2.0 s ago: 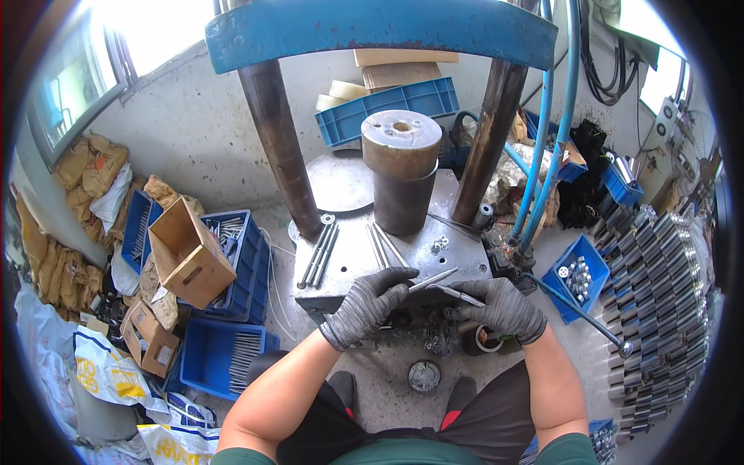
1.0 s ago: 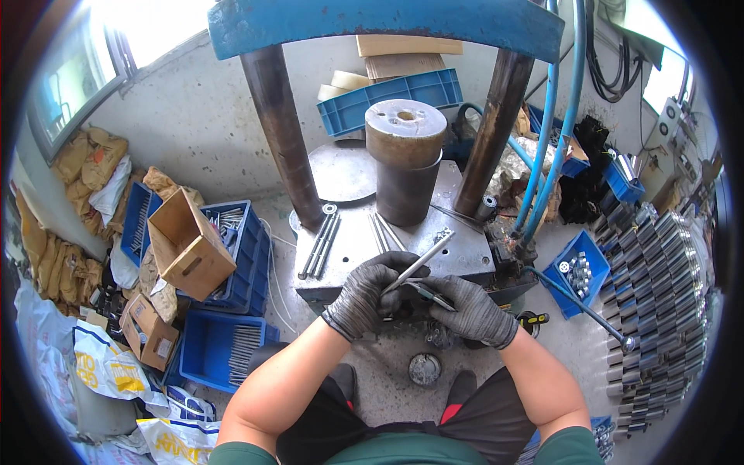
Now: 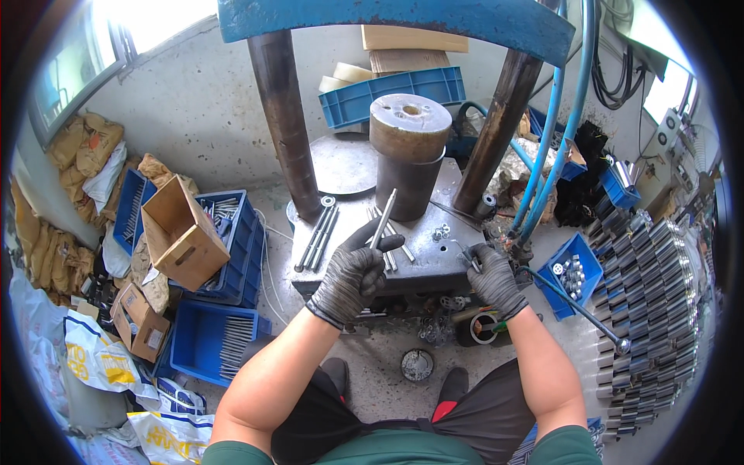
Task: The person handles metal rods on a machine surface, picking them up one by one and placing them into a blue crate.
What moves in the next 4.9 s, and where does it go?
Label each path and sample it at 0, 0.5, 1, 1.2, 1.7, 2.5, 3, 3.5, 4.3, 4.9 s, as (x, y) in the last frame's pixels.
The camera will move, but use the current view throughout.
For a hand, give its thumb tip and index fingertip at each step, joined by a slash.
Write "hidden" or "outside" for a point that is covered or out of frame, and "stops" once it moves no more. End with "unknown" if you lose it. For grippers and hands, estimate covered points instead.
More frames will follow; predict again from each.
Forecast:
metal pliers: (471, 259) (452, 275) (469, 249) (461, 255) (442, 276) (430, 278) (472, 258) (464, 281) (443, 290) (481, 244)
steel rod: (380, 229) (357, 232) (408, 251) (419, 260) (382, 246) (381, 248) (409, 251) (424, 270) (411, 281) (323, 223)
left hand: (378, 255)/(384, 222) (371, 239)/(374, 229) (421, 268)/(417, 263) (434, 276)/(432, 275) (404, 257)/(404, 259) (401, 259)/(398, 261) (400, 261)/(406, 249) (404, 275)/(413, 258) (409, 272)/(424, 279) (331, 226)/(322, 207)
right hand: (473, 266)/(473, 253) (453, 277)/(456, 265) (443, 273)/(451, 260) (437, 278)/(445, 263) (442, 302)/(443, 254) (453, 292)/(436, 263) (466, 279)/(466, 250) (466, 297)/(458, 269) (449, 313)/(438, 284) (476, 263)/(471, 251)

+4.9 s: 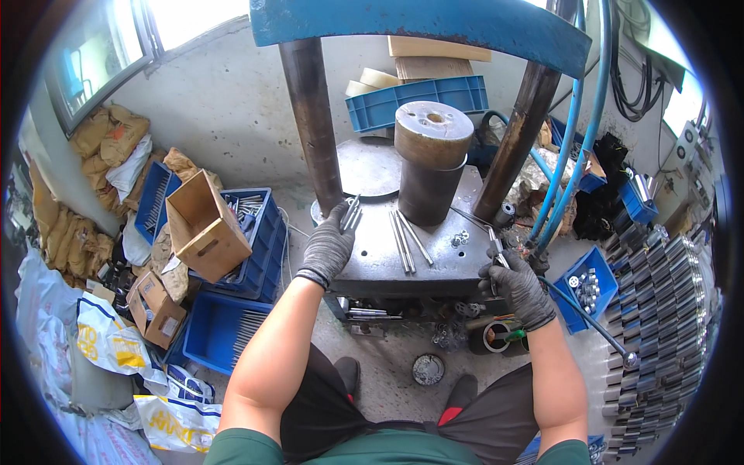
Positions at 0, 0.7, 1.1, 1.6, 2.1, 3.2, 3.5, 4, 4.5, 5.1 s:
metal pliers: (498, 251) (499, 249) (504, 238) (517, 247) (523, 254) (500, 334) (505, 333) (510, 331) (484, 325) (496, 261)
bunch of steel rods: (344, 227) (348, 245) (356, 282) (344, 230) (341, 224) (242, 341) (245, 328) (263, 327) hidden hidden
left hand: (353, 227)/(346, 208) (359, 255)/(355, 229) (367, 292)/(380, 267) (358, 218)/(358, 208) (359, 211)/(354, 202) (240, 330)/(237, 332) (252, 316)/(245, 320) (265, 324)/(263, 325) (259, 329)/(260, 327) (311, 229)/(313, 221)
right hand: (492, 269)/(488, 258) (493, 269)/(490, 256) (500, 258)/(497, 250) (511, 265)/(508, 252) (518, 268)/(515, 259) (509, 345)/(499, 333) (518, 347)/(513, 338) (519, 343)/(516, 335) (504, 340)/(496, 327) (504, 276)/(502, 254)

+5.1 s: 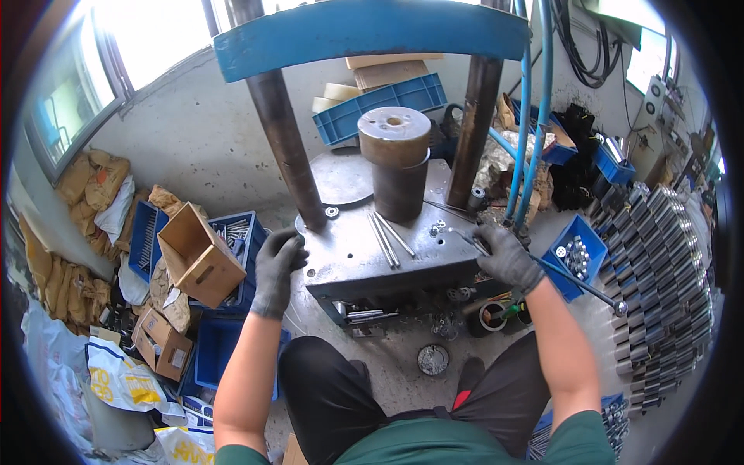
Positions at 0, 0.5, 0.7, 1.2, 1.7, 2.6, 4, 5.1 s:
metal pliers: (474, 243) (445, 246) (443, 246) (467, 239) (449, 259) (469, 219) (425, 264) (462, 248)
steel rod: (381, 241) (381, 241) (376, 242) (358, 245) (343, 238) (382, 246) (373, 239) (407, 246)
left hand: (297, 241)/(298, 234) (381, 249)/(366, 234) (373, 249)/(364, 232) (362, 250)/(350, 229) (342, 239)/(334, 227) (394, 247)/(395, 243) (390, 247)/(388, 248) (401, 257)/(405, 256)
right hand: (484, 256)/(479, 235) (457, 252)/(453, 240) (455, 250)/(453, 240) (465, 245)/(466, 234) (453, 261)/(455, 254) (450, 236)/(454, 223) (443, 277)/(426, 245) (460, 264)/(456, 237)

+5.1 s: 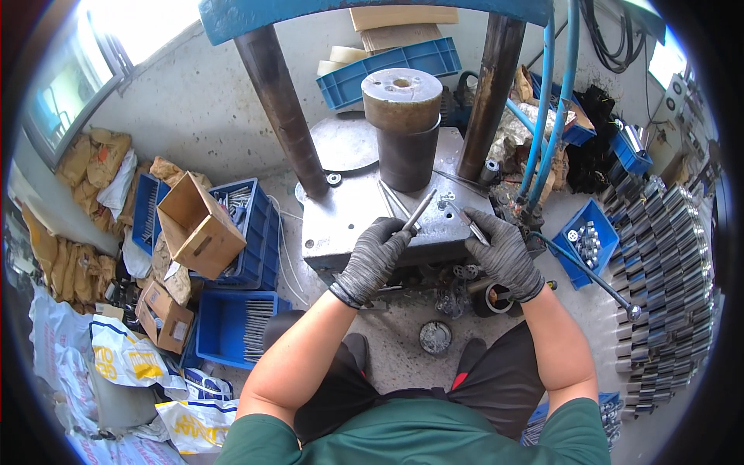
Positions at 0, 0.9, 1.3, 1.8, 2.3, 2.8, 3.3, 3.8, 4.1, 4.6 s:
metal pliers: (472, 226) (477, 246) (463, 256) (451, 262) (445, 261) (472, 234) (472, 224) (460, 237) (459, 234) (475, 216)
steel rod: (413, 220) (435, 238) (438, 241) (440, 240) (433, 234) (383, 200) (380, 187) (375, 191) (375, 193) (407, 213)
left hand: (406, 231)/(410, 229) (415, 244)/(422, 232) (412, 244)/(428, 232) (415, 253)/(431, 240) (406, 250)/(426, 230) (373, 214)/(388, 196) (368, 210)/(384, 188) (358, 210)/(396, 193) (360, 215)/(399, 198) (420, 236)/(419, 223)
right hand: (470, 242)/(466, 213) (480, 272)/(465, 244) (471, 279)/(454, 251) (461, 284)/(443, 258) (450, 278)/(439, 247) (466, 254)/(462, 233) (471, 232)/(472, 216) (468, 239)/(465, 228) (470, 237)/(466, 227) (452, 243)/(457, 225)

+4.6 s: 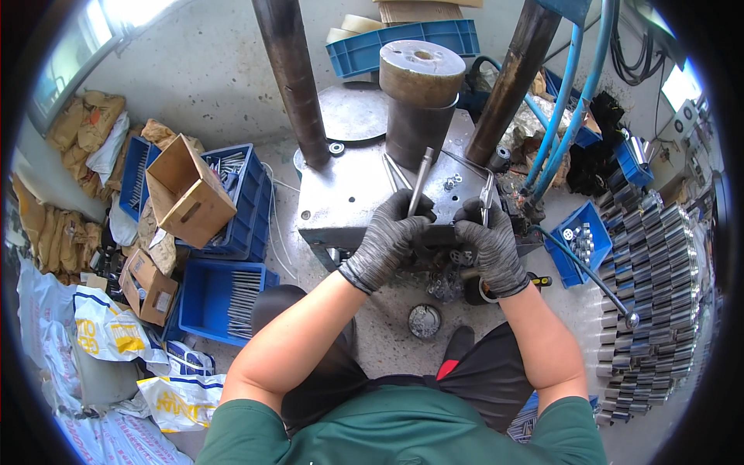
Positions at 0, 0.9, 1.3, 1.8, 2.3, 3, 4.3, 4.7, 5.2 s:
metal pliers: (486, 202) (447, 224) (448, 227) (447, 225) (488, 209) (472, 243) (477, 203) (475, 189) (465, 184)
steel rod: (417, 191) (394, 187) (394, 186) (400, 184) (432, 200) (443, 228) (376, 188) (337, 170) (326, 180)
left hand: (430, 216)/(428, 202) (413, 200)/(411, 204) (411, 202)/(411, 206) (418, 204)/(415, 206) (420, 213)/(426, 196) (429, 230)/(439, 222) (365, 174)/(394, 179) (347, 179)/(347, 178) (331, 180)/(338, 168)
right hand: (460, 227)/(466, 209) (466, 246)/(452, 209) (468, 241)/(453, 210) (470, 242)/(454, 211) (486, 229)/(485, 198) (478, 262)/(467, 234) (471, 225)/(468, 212) (474, 200)/(474, 182) (471, 193)/(471, 178)

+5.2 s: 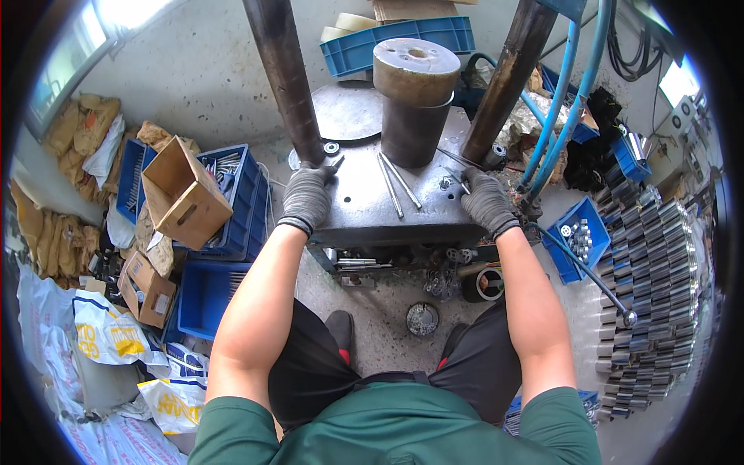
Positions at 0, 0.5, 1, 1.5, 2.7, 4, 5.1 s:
metal pliers: (460, 183) (486, 195) (484, 198) (467, 203) (484, 174) (448, 206) (471, 199)
steel rod: (389, 186) (389, 186) (380, 188) (357, 188) (367, 188) (388, 192) (412, 188)
left hand: (326, 181)/(333, 168) (366, 189)/(369, 175) (381, 193)/(380, 186) (364, 197)/(354, 182) (390, 180)/(391, 169) (406, 192)/(405, 191) (403, 197)/(407, 201)
right hand: (466, 191)/(466, 176) (479, 202)/(482, 189) (477, 206)/(480, 192) (472, 212)/(473, 197) (474, 189)/(479, 180) (462, 227)/(455, 188) (468, 214)/(465, 188)

